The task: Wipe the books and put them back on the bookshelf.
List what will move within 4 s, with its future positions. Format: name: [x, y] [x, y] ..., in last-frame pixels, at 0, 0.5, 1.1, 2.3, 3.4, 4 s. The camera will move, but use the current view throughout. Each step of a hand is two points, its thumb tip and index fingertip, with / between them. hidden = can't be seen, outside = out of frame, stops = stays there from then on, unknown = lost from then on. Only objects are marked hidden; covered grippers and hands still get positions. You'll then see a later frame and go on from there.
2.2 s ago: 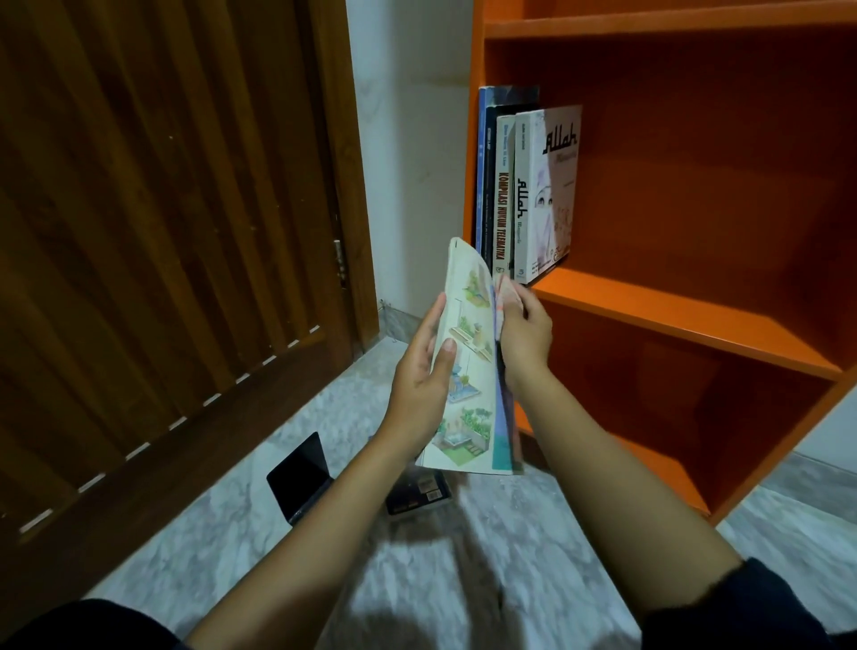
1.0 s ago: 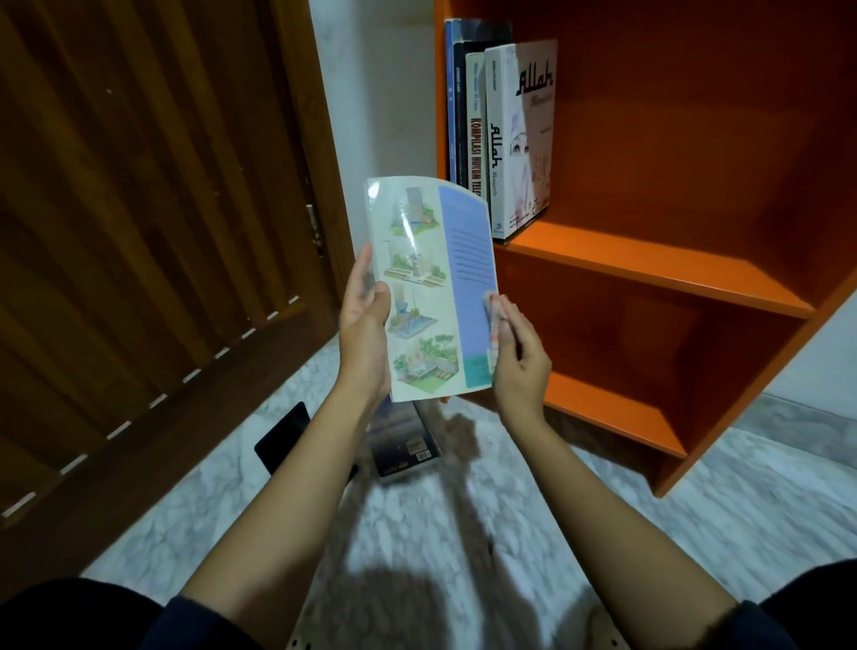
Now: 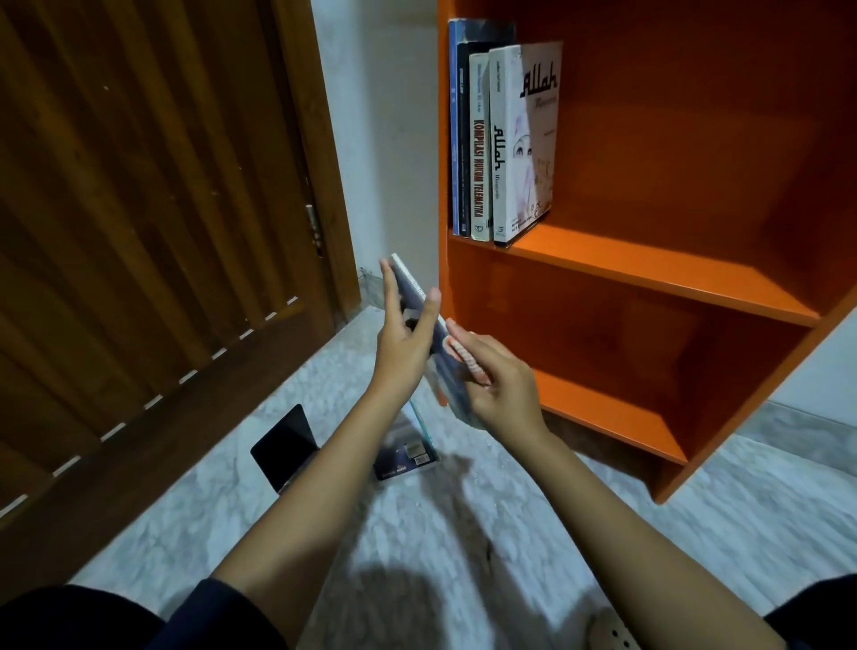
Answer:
thin 'kolam hias' book with garden pictures: [438, 342] [465, 300] [458, 352] [443, 288] [536, 178] [534, 168]
white cloth with red stripes: [465, 359] [486, 357] [492, 241] [513, 364] hidden [549, 152]
left hand: [437, 288]/[384, 251] [412, 275]/[392, 240] [417, 268]/[410, 236] [372, 244]/[359, 223] [495, 112]/[479, 73] [511, 104]/[492, 68]
right hand: [462, 363]/[448, 318] [432, 355]/[449, 307] [490, 241]/[500, 213] [471, 371]/[472, 333] [578, 133]/[581, 109] [556, 149]/[559, 121]

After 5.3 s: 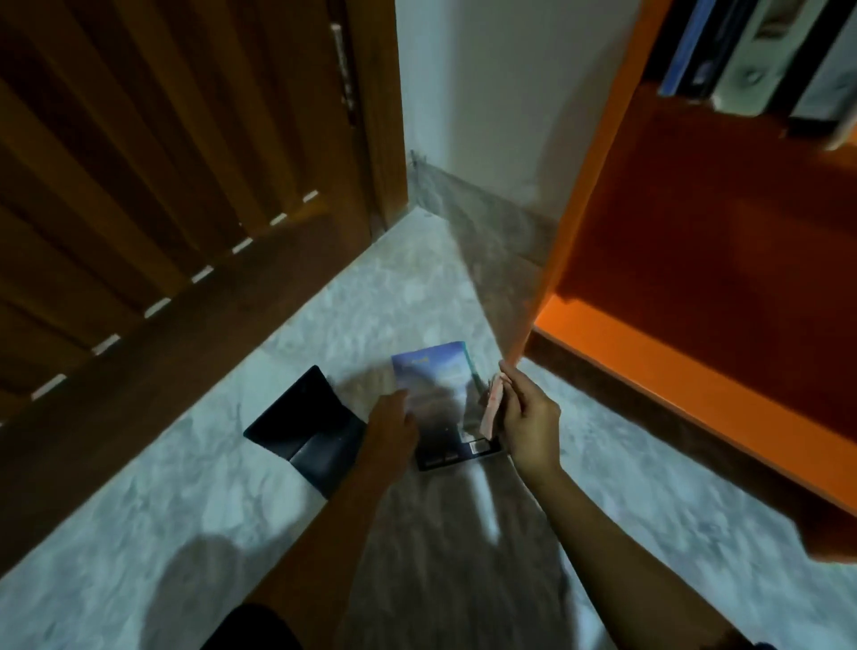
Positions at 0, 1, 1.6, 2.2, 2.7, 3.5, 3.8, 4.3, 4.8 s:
blue-purple paperback novel: [445, 402] [442, 398] [465, 386] [501, 402] [574, 482] [572, 360] [548, 316] [587, 318] [619, 402]
white cloth with red stripes: [494, 405] [481, 420] [489, 396] [507, 356] [646, 252] [647, 364] [707, 509] [781, 472] [712, 524]
left hand: [405, 412]/[403, 391] [429, 401]/[411, 376] [442, 375]/[427, 350] [478, 389]/[478, 323] [519, 422]/[497, 286] [511, 358]/[455, 232] [454, 342]/[397, 233] [454, 302]/[421, 196] [687, 269]/[470, 175]
right hand: [508, 390]/[500, 366] [451, 433]/[483, 390] [499, 395]/[482, 394] [513, 374]/[526, 308] [702, 240]/[677, 193] [692, 370]/[693, 276] [610, 571]/[598, 500] [750, 463]/[813, 332] [755, 565]/[792, 425]

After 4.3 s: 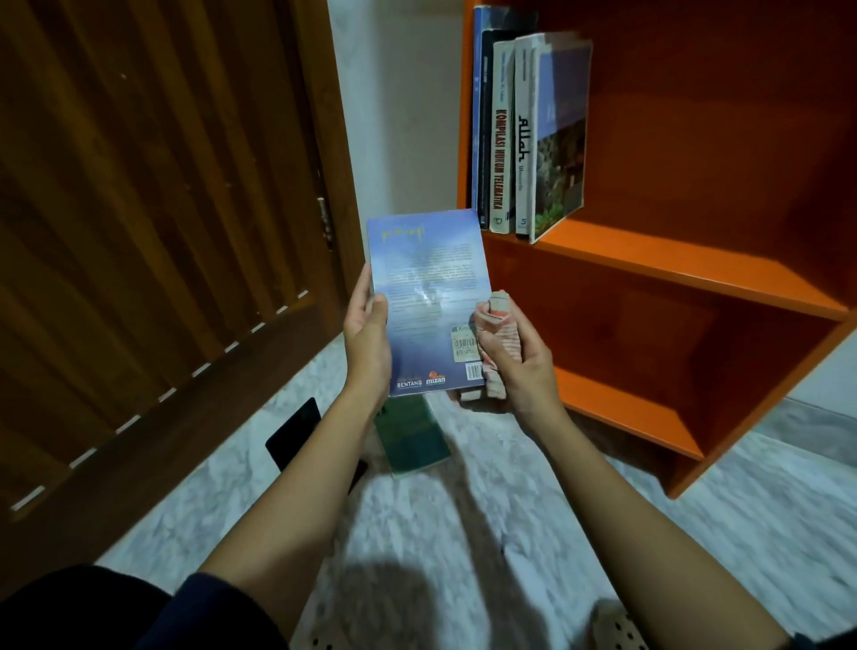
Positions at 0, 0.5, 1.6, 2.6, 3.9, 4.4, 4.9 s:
blue-purple paperback novel: [430, 302] [443, 326] [449, 343] [456, 324] [588, 163] [566, 164] [558, 157]
white cloth with red stripes: [497, 342] [466, 351] [467, 318] [468, 282] [611, 216] [579, 185] [572, 179]
left hand: [383, 296]/[370, 267] [442, 277]/[386, 261] [421, 290]/[400, 258] [423, 271]/[408, 241] [558, 113]/[545, 70] [561, 127]/[541, 94] [560, 137]/[550, 99]
right hand: [479, 335]/[498, 297] [487, 367]/[471, 311] [479, 311]/[481, 282] [455, 294]/[450, 267] [624, 163]/[623, 145] [594, 145]/[593, 132] [586, 152]/[588, 136]

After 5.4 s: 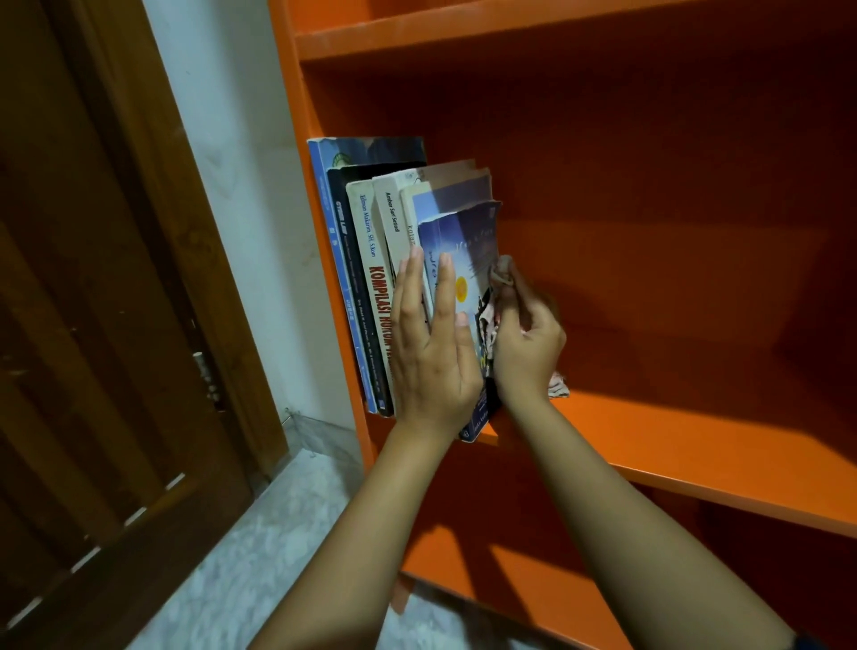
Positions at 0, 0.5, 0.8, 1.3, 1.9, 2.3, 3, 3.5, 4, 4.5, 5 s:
blue-purple paperback novel: [469, 311] [467, 312] [472, 330] stops
teal 'Arbitrase Online' book: outside outside outside outside outside outside [373, 614] [400, 612] [402, 568] [405, 577] [386, 544]
white cloth with red stripes: [493, 322] [498, 372] [456, 571] outside outside outside outside [408, 615] outside [427, 529] [370, 634]
left hand: [456, 307]/[437, 257] [453, 329]/[440, 269] [379, 483]/[371, 438] outside outside outside outside/[288, 630] outside/[285, 615] outside/[284, 586] outside/[274, 597] outside/[250, 566]
right hand: [509, 286]/[515, 262] [513, 327]/[508, 295] [461, 510]/[453, 468] outside outside outside outside/[421, 636] [395, 596]/[428, 521] outside/[363, 599] [436, 512]/[440, 473] [374, 628]/[346, 566]

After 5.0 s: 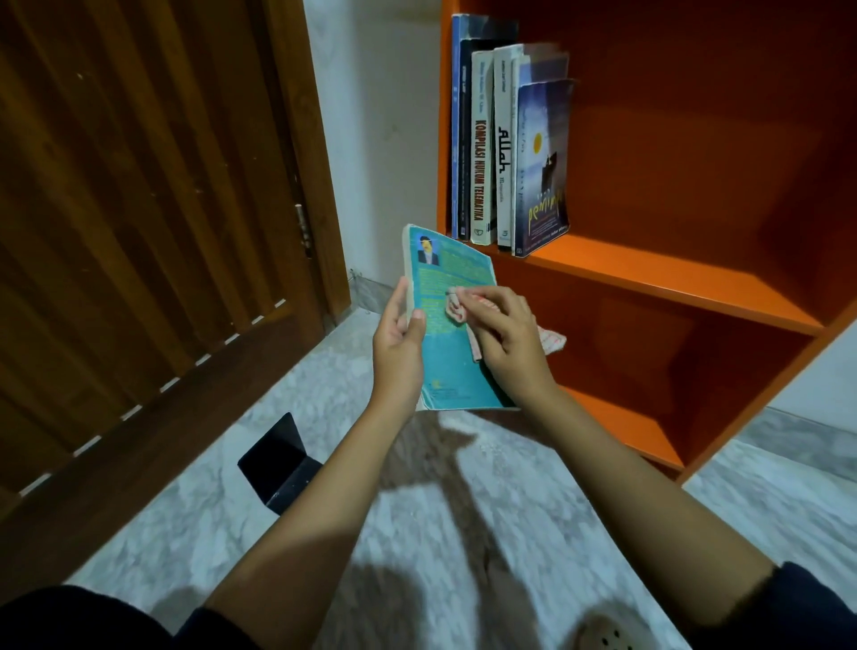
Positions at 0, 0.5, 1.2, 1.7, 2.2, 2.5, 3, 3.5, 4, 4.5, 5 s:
teal 'Arbitrase Online' book: [454, 324] [433, 306] [439, 305] [450, 306] [423, 316] [431, 331] [460, 361] [467, 359] [462, 352] [449, 331] [449, 324]
white cloth with red stripes: [469, 318] [459, 363] [507, 390] [518, 349] [458, 375] [477, 351] [466, 315] [459, 279] [461, 307] [466, 345] [505, 381]
left hand: [422, 312]/[408, 279] [404, 310]/[382, 281] [395, 309]/[378, 280] [415, 303]/[403, 264] [406, 300]/[372, 266] [402, 310]/[372, 274] [429, 317]/[410, 282] [429, 309]/[417, 273] [434, 306]/[416, 270] [412, 298]/[398, 270] [403, 292]/[391, 265]
right hand: [472, 313]/[457, 287] [451, 365]/[435, 336] [496, 339]/[503, 311] [488, 348]/[505, 295] [454, 387]/[442, 341] [469, 317]/[481, 283] [470, 313]/[474, 286] [464, 277]/[455, 249] [470, 302]/[466, 276] [474, 351]/[466, 323] [517, 368]/[516, 338]

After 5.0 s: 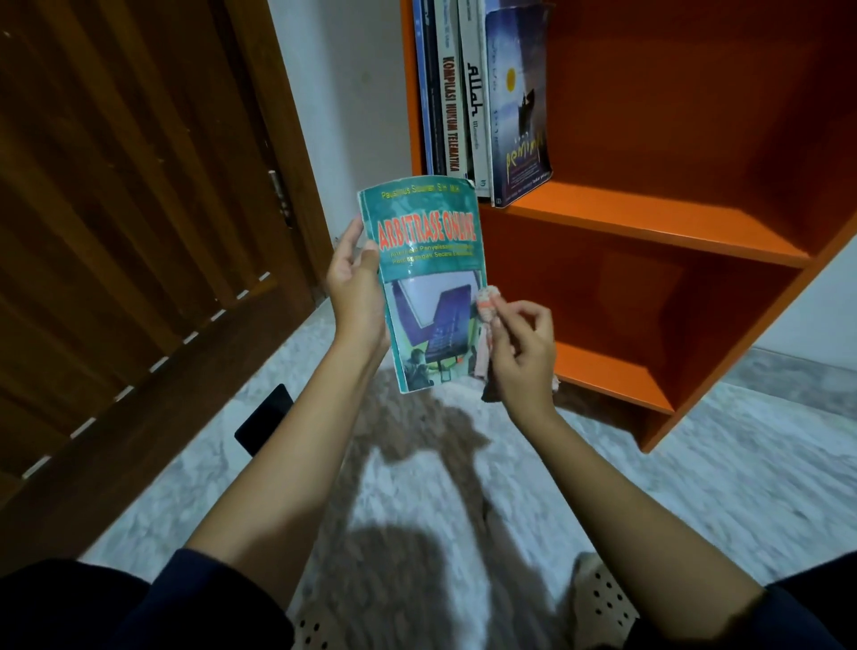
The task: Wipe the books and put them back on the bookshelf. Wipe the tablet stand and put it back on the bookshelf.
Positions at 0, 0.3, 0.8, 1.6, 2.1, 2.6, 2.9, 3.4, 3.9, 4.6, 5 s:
teal 'Arbitrase Online' book: [428, 281] [472, 256] [539, 123] [521, 105] [525, 111] [520, 114] [524, 139] stops
white cloth with red stripes: [487, 335] [539, 283] [601, 133] [588, 149] [545, 112] [532, 134] [499, 198] [367, 391] [362, 413] [408, 314] [443, 276]
black folding tablet stand: [265, 421] [265, 421] [265, 421] [265, 421] [265, 421] [265, 421] [265, 421] [265, 421] [280, 407] [385, 300] [422, 288]
left hand: [376, 249]/[362, 222] [416, 208]/[406, 171] [512, 88]/[487, 27] [516, 88]/[490, 46] [518, 93]/[498, 40] [510, 94]/[498, 31] [454, 167]/[449, 125] [270, 405]/[263, 382] [256, 422]/[263, 402] [347, 315]/[349, 294] [375, 306]/[373, 276]
right hand: [498, 321]/[497, 291] [525, 251]/[527, 222] [584, 108]/[591, 73] [546, 100]/[550, 73] [546, 91]/[539, 72] [543, 98]/[541, 64] [501, 156]/[498, 122] [364, 363]/[360, 346] [363, 389]/[360, 377] [407, 307]/[425, 286] [447, 272]/[460, 246]

